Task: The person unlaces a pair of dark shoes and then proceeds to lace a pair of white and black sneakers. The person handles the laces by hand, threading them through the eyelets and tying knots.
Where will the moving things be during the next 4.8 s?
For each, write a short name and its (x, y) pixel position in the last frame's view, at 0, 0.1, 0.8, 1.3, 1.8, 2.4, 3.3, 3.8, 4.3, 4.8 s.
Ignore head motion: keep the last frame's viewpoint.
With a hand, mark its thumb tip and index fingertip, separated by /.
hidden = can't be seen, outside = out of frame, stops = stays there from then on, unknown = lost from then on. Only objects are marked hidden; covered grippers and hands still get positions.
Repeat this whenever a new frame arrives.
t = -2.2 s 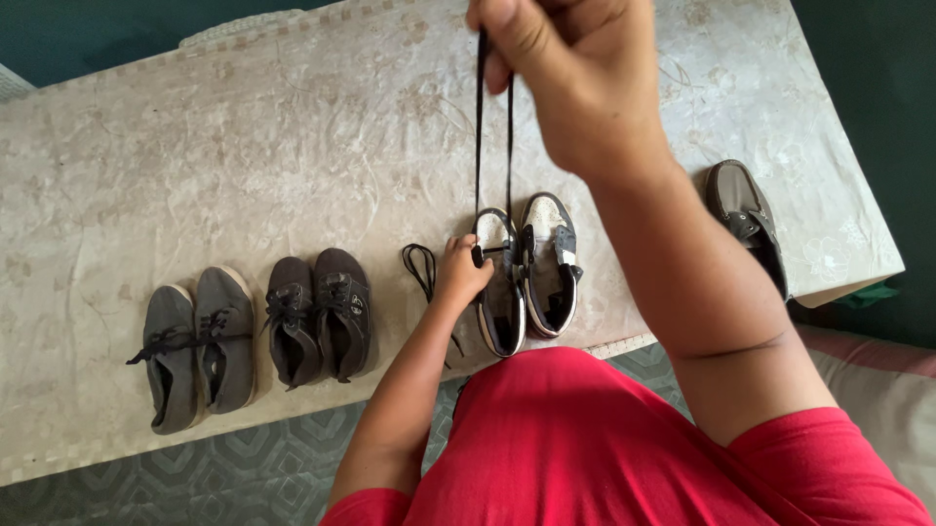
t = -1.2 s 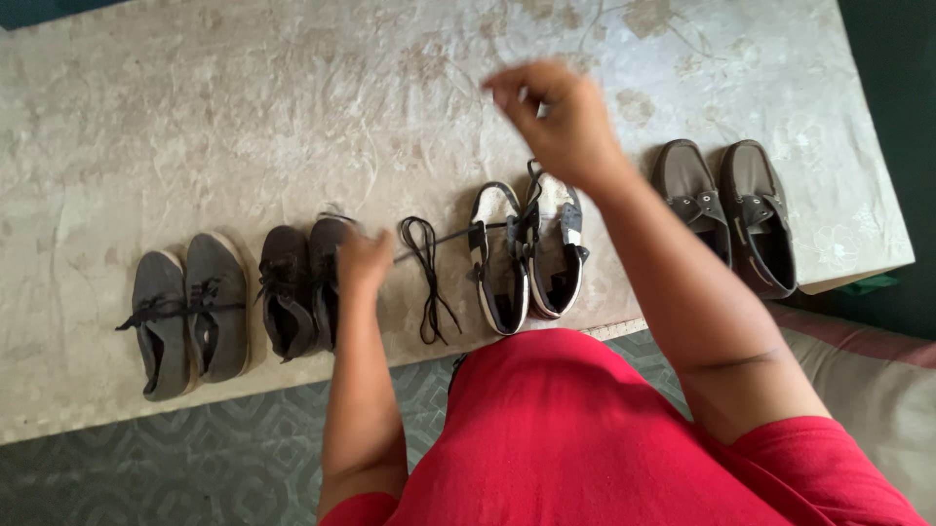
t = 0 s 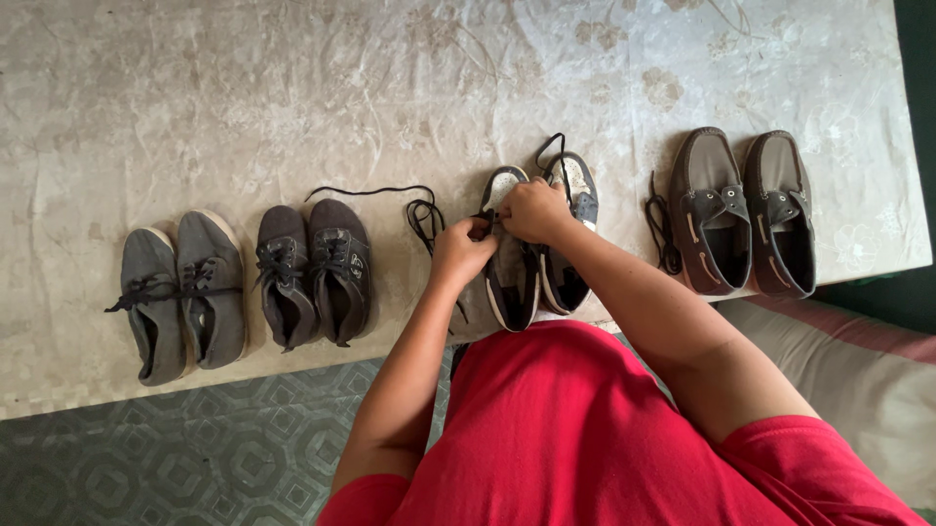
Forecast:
black shoelace: (490, 219) (490, 219) (481, 217) (471, 228) (460, 217) (493, 211) (479, 221) (468, 222) (492, 209) (497, 208)
left hand: (493, 236)/(483, 222) (493, 235)/(483, 223) (460, 214)/(462, 216) (355, 226)/(366, 219) (449, 221)/(450, 215) (444, 204)/(442, 219) (367, 156)/(382, 122) (425, 113)/(433, 86) (495, 214)/(492, 208) (495, 217)/(488, 211)
right hand: (511, 222)/(507, 221) (508, 222)/(505, 220) (498, 234)/(496, 208) (506, 235)/(488, 195) (468, 224)/(464, 215) (551, 204)/(560, 229) (494, 213)/(488, 192) (493, 224)/(511, 199) (507, 219)/(511, 200) (512, 219)/(513, 201)

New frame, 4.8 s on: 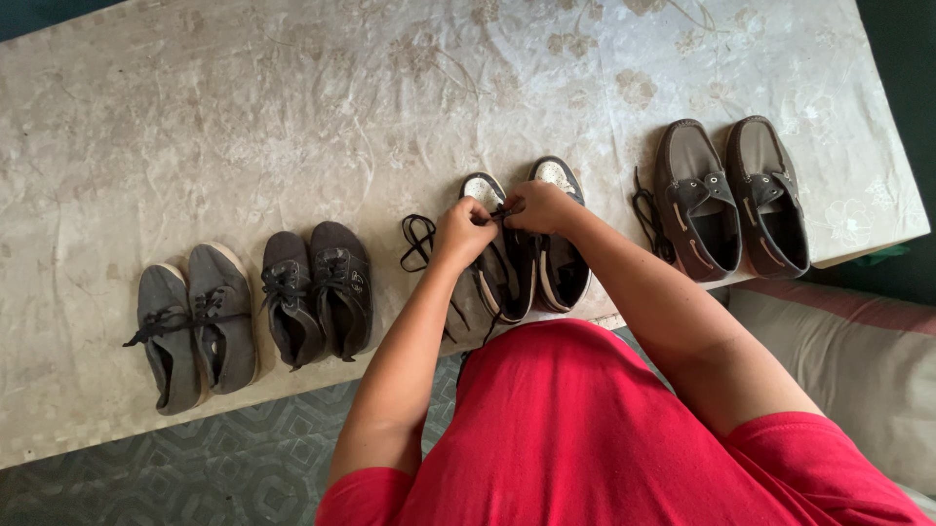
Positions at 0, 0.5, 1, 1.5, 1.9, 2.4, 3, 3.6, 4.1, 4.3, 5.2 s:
white and black sneaker: (559, 237) (559, 237) (560, 228) (570, 217) (568, 216) (568, 216) (568, 216) (561, 216) (579, 207) stops
right hand: (510, 225)/(510, 207) (510, 223)/(510, 205) (524, 220)/(525, 195) (560, 280)/(558, 210) (530, 223)/(529, 212) (492, 231)/(518, 225) (511, 229)/(511, 230) (526, 223)/(518, 196) (582, 229)/(574, 210) (541, 214)/(540, 198) (527, 230)/(519, 223)

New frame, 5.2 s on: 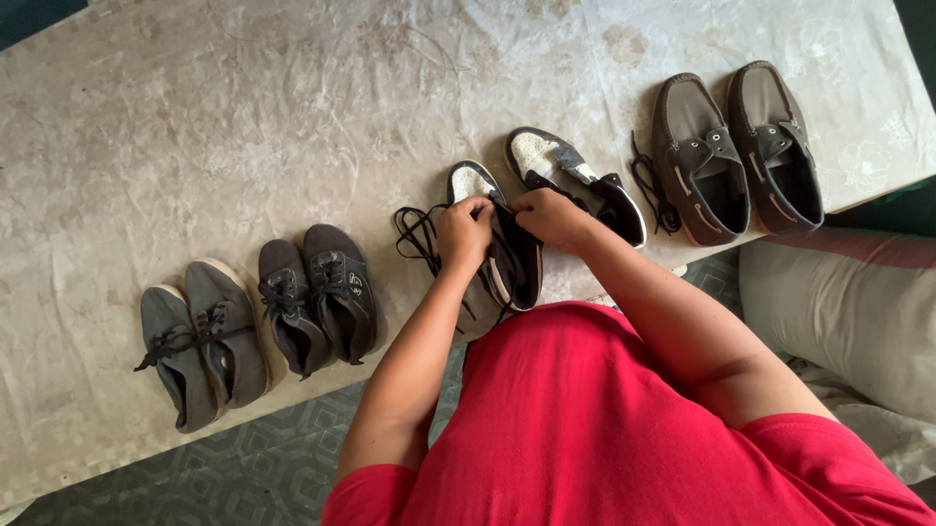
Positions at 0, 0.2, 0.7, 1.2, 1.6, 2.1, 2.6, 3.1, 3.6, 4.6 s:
white and black sneaker: (499, 237) (501, 235) (499, 235) (494, 238) (488, 235) (488, 246) (490, 249) (492, 248) (491, 248) (488, 255)
black shoelace: (490, 209) (491, 207) (495, 198) (491, 205) (486, 210) (505, 232) (499, 230) (489, 215) (476, 220) (474, 230)
left hand: (492, 204)/(488, 205) (492, 202)/(489, 204) (494, 202)/(487, 197) (486, 213)/(465, 203) (465, 221)/(448, 211) (475, 242)/(458, 224) (476, 244)/(479, 231) (470, 212)/(472, 214) (461, 221)/(470, 225) (374, 232)/(387, 239)
right hand: (520, 220)/(511, 211) (520, 218)/(512, 211) (504, 198)/(504, 200) (565, 113)/(559, 119) (564, 114)/(562, 122) (735, 68)/(718, 87) (507, 184)/(506, 174) (504, 206)/(509, 206) (495, 217)/(497, 213) (497, 190)/(489, 191)

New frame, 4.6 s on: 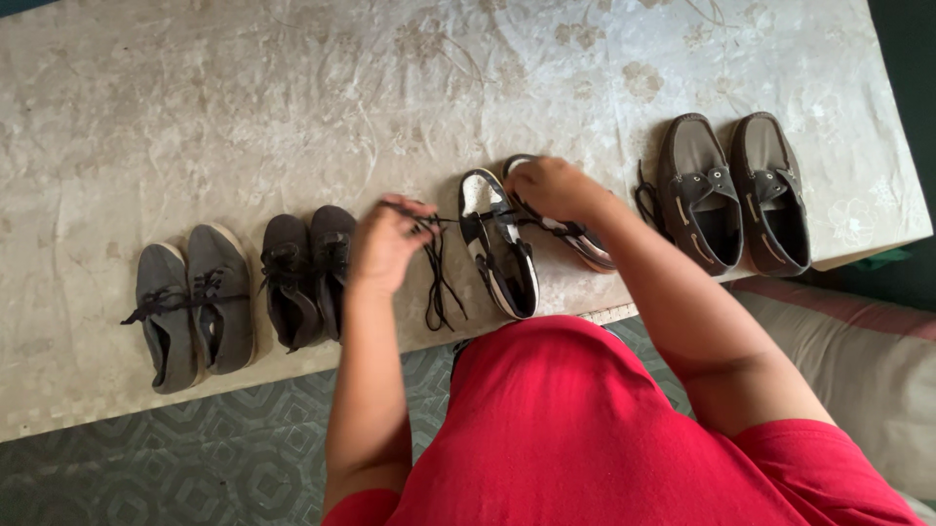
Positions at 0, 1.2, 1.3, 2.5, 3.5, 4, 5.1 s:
black shoelace: (488, 218) (481, 226) (481, 226) (480, 225) (471, 229) (473, 222) (483, 217)
left hand: (393, 203)/(404, 212) (487, 234)/(473, 233) (488, 234)/(472, 233) (475, 230)/(475, 232) (427, 257)/(426, 254) (453, 225)/(456, 220) (472, 229)/(466, 224)
right hand: (516, 182)/(508, 184) (498, 219)/(494, 220) (497, 223)/(495, 223) (491, 232)/(489, 225) (505, 216)/(506, 191) (502, 235)/(497, 193) (505, 231)/(505, 195)

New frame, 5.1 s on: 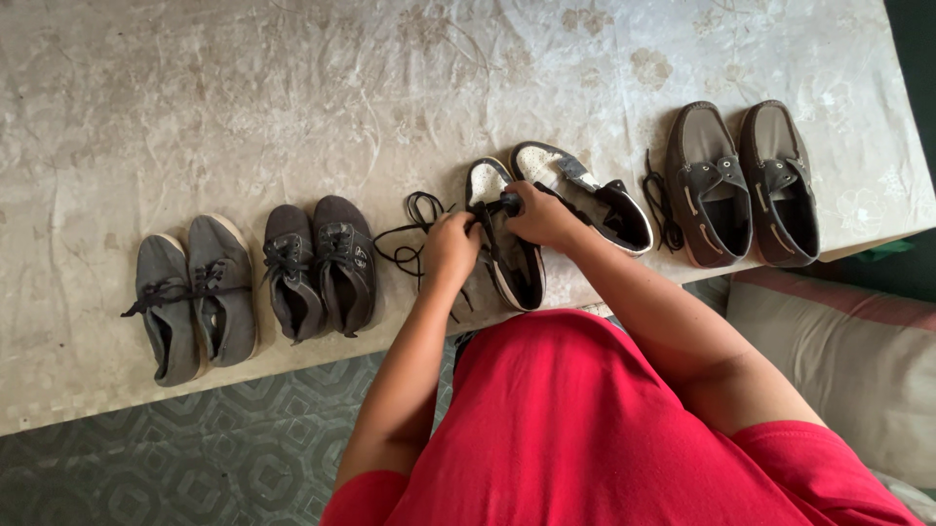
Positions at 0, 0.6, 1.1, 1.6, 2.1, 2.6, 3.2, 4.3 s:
black shoelace: (487, 210) (487, 212) (485, 212) (472, 214) (451, 208) (483, 208) (497, 201) (499, 201)
left hand: (477, 223)/(470, 218) (483, 226)/(480, 226) (475, 219)/(465, 241) (444, 205)/(440, 206) (273, 156)/(300, 164) (454, 167)/(450, 134) (491, 193)/(491, 187) (492, 213)/(491, 208)
right hand: (510, 225)/(510, 188) (513, 225)/(512, 192) (513, 225)/(513, 193) (513, 224)/(512, 195) (512, 225)/(512, 196) (520, 220)/(514, 197) (509, 194)/(504, 201) (506, 222)/(507, 181)

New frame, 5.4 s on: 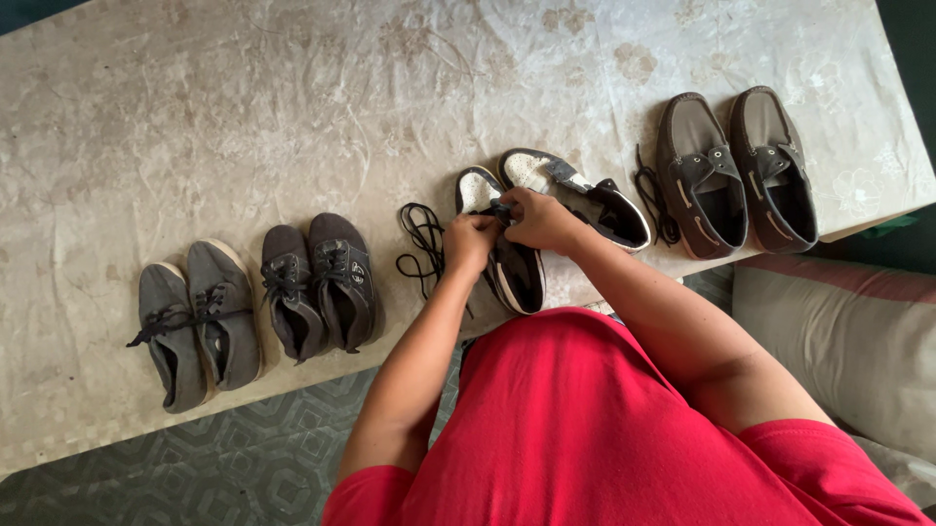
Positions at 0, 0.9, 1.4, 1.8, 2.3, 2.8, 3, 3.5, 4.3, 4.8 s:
black shoelace: (491, 215) (497, 213) (490, 215) (491, 230) (500, 230) (504, 228) (491, 227) (475, 235) stops
left hand: (499, 222)/(495, 221) (496, 221)/(493, 218) (466, 231)/(453, 222) (488, 246)/(445, 221) (487, 251)/(457, 224) (485, 247)/(467, 232) (482, 251)/(476, 243) (466, 257)/(470, 247) stops
right hand: (509, 233)/(504, 198) (509, 216)/(510, 212) (523, 178)/(519, 174) (605, 88)/(605, 95) (605, 94)/(601, 76) (589, 131)/(588, 132) (495, 211)/(491, 204) (486, 239)/(484, 238) stops

